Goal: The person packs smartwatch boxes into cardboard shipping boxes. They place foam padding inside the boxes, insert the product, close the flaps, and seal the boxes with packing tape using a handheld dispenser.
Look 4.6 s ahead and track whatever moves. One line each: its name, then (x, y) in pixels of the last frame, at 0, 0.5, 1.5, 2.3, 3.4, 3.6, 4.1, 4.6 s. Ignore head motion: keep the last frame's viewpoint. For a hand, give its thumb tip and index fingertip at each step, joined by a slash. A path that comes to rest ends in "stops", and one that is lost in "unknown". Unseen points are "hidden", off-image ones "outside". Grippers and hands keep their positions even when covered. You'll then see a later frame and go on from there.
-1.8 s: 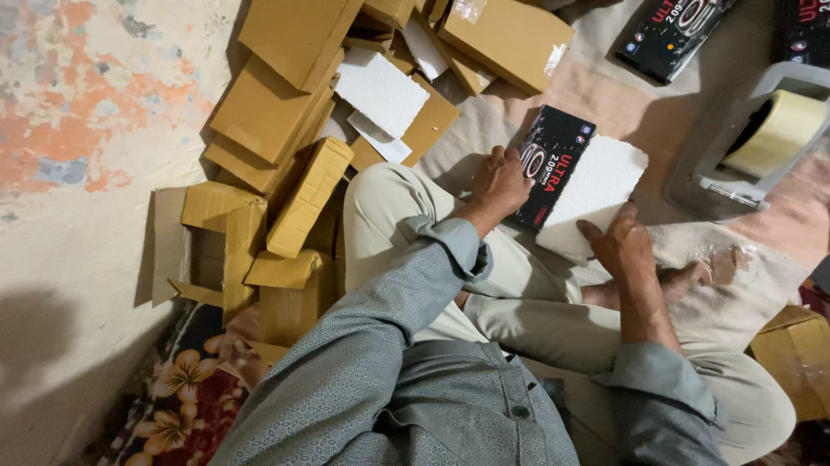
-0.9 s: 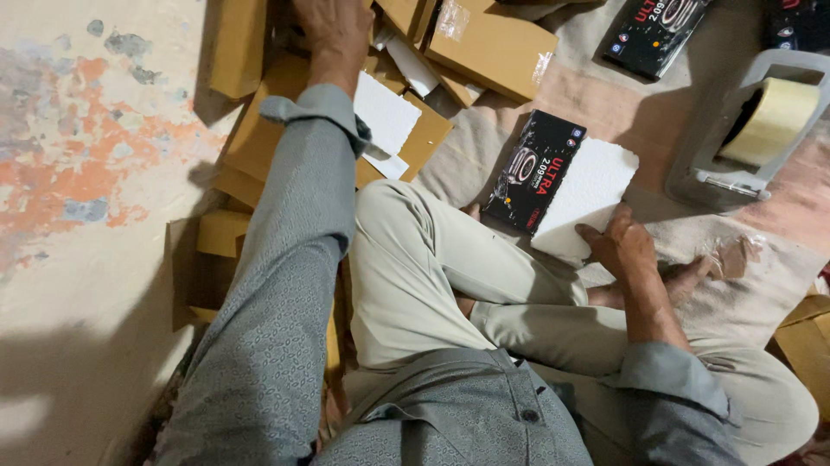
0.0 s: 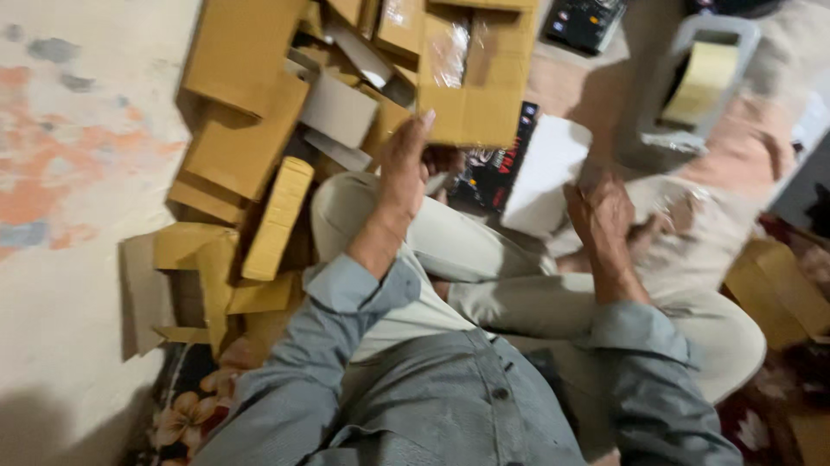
white foam sheet: (546, 175) (546, 175) (546, 175) (546, 175) (619, 147) (670, 187) (590, 200) (543, 184)
small brown cardboard shipping box: (475, 67) (546, 218) (541, 230) (531, 249) (515, 236) (514, 224) (529, 204) (578, 216)
left hand: (424, 117)/(444, 121) (495, 270)/(477, 212) (560, 295)/(547, 269) (503, 205)/(527, 174) (484, 238)/(484, 231) (506, 226)/(513, 203) (515, 205)/(527, 162) (505, 177)/(505, 164)
right hand: (566, 183)/(598, 166) (606, 170)/(603, 163) (612, 186)/(606, 180) (574, 226)/(573, 218) (613, 170)/(627, 164) (655, 200)/(656, 193) (573, 235)/(600, 206) (584, 201)/(565, 195)

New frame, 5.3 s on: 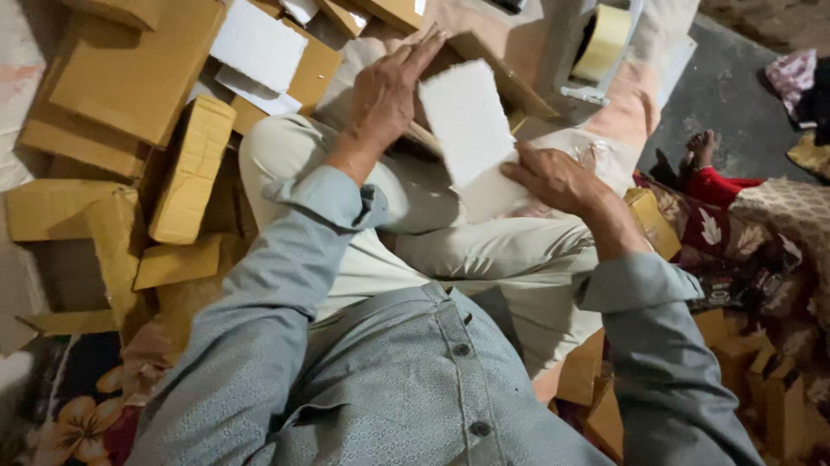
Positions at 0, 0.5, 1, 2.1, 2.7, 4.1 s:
white foam sheet: (469, 133) (474, 137) (470, 144) (474, 144) (458, 130) (400, 105)
small brown cardboard shipping box: (473, 104) (456, 129) (465, 139) (463, 140) (444, 127) (407, 107)
left hand: (402, 73)/(435, 35) (410, 82)/(434, 55) (433, 148)/(452, 99) (433, 172)/(467, 107) (440, 129)/(442, 117) (433, 132)/(428, 123)
right hand: (509, 166)/(526, 165) (524, 134)/(531, 131) (498, 118)/(510, 119) (465, 161)/(470, 133) (505, 157)/(502, 139) (477, 146)/(474, 120)

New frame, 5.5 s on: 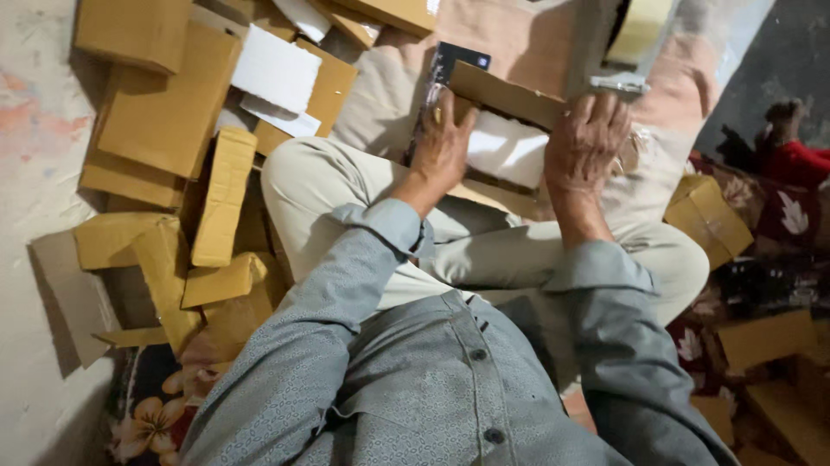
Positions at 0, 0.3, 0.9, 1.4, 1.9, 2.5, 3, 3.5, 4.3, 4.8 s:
black ULTRA smartwatch box: (454, 67) (454, 67) (453, 78) (406, 67) (679, 100) (549, 82) (528, 93) (512, 60) (508, 142) (501, 134)
small brown cardboard shipping box: (503, 142) (512, 153) (515, 143) (513, 88) (522, 100) (520, 92) (524, 102) (515, 73) (499, 142) (491, 122)
left hand: (454, 150)/(472, 106) (461, 118)/(451, 103) (441, 109)/(423, 103) (392, 95)/(396, 100) (527, 115)/(524, 115) (478, 94)/(482, 80) (478, 64)/(481, 26) (498, 147)/(512, 77) (503, 168)/(507, 154) (498, 169)/(480, 162)
right hand: (575, 116)/(580, 106) (500, 179)/(493, 149) (541, 135)/(549, 118) (554, 89)/(582, 75) (663, 168)/(668, 142) (579, 112)/(565, 97) (561, 120)/(561, 105) (534, 111)/(552, 87) (523, 213)/(522, 205) (507, 171)/(535, 171)

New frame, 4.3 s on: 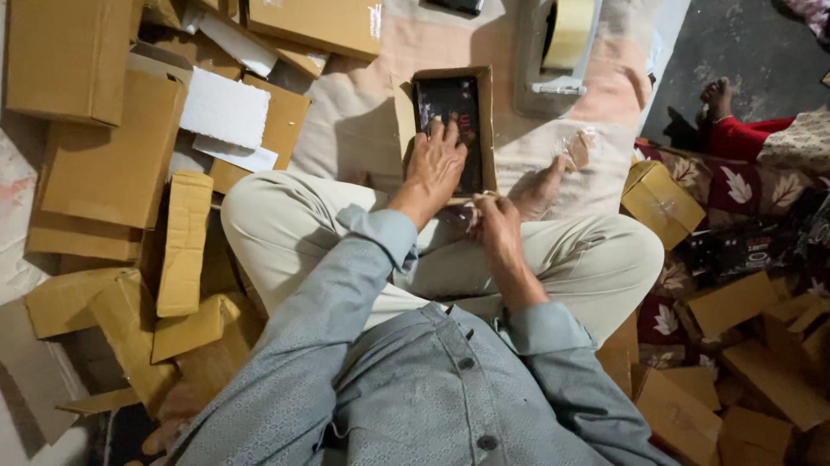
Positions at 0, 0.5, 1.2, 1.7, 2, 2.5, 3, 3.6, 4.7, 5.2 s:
small brown cardboard shipping box: (447, 136) (437, 117) (447, 124) (437, 123) (438, 125) (438, 115) (440, 109) (438, 97) stops
left hand: (454, 160)/(456, 146) (449, 161)/(432, 157) (431, 164)/(440, 53) (447, 161)/(433, 100) (438, 159)/(423, 105) (451, 162)/(440, 122) (463, 155)/(447, 111) (521, 113)/(475, 62) (522, 108)/(476, 52) (552, 110)/(505, 98)
right hand: (478, 200)/(478, 194) (457, 161)/(484, 160) (477, 162)/(487, 158) (479, 157)/(487, 131) (470, 162)/(480, 131) (465, 159)/(476, 131) (468, 158)/(491, 130) (571, 100)/(578, 99) (532, 132)/(530, 147) (527, 128)/(525, 142)

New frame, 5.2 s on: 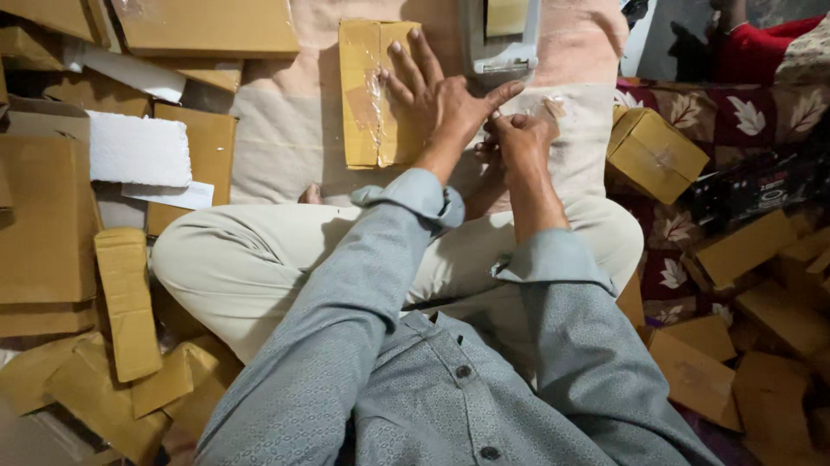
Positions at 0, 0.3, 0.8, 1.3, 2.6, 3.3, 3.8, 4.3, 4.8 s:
small brown cardboard shipping box: (383, 95) (384, 104) (393, 112) (399, 146) (406, 144) (413, 157) (398, 141) (354, 125) (368, 120)
left hand: (516, 91)/(463, 82) (463, 93)/(441, 74) (408, 106)/(395, 33) (387, 116)/(362, 89) (397, 123)/(359, 96) (350, 90)/(353, 111) (369, 86)/(358, 68) (357, 92)/(308, 69) (363, 92)/(308, 83)
right hand: (495, 110)/(495, 125) (477, 132)/(486, 141) (433, 159)/(435, 175) (389, 152)/(399, 166) (436, 182)/(451, 175) (346, 154)/(364, 90) (375, 180)/(381, 105) (361, 163)/(366, 90) (379, 84)/(411, 77)

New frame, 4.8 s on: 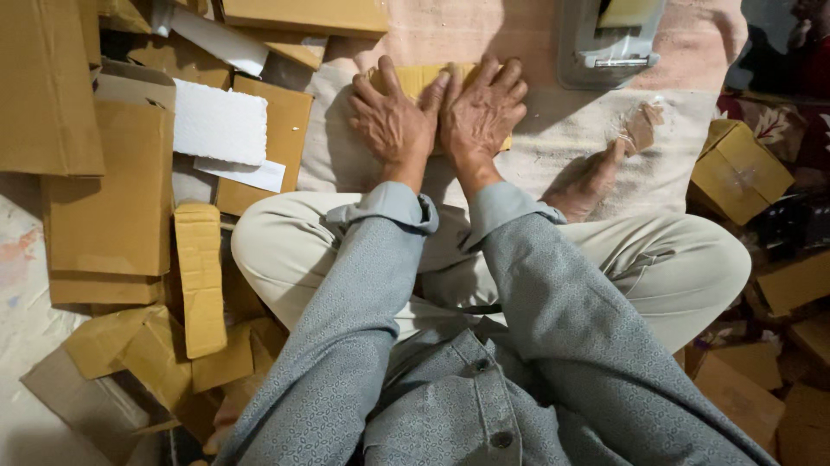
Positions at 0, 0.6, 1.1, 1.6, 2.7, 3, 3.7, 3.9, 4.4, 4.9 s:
small brown cardboard shipping box: (438, 109) (439, 114) (452, 122) (468, 93) (451, 101) (447, 106) (465, 108) (451, 205) (464, 234) outside
left hand: (439, 78)/(381, 64) (419, 66)/(396, 69) (434, 92)/(389, 72) (347, 39)/(354, 63) (441, 57)/(423, 42) (439, 47)/(414, 49) (419, 148)/(424, 136) (420, 169)/(394, 134) (458, 249)/(410, 214) (525, 295)/(517, 252)
right hand: (455, 71)/(489, 66) (455, 76)/(476, 59) (449, 183)/(461, 112) (527, 68)/(538, 41) (452, 66)/(465, 46) (458, 48)/(478, 45) (475, 115)/(509, 95) (473, 179)/(475, 143) (530, 251)/(516, 229) outside

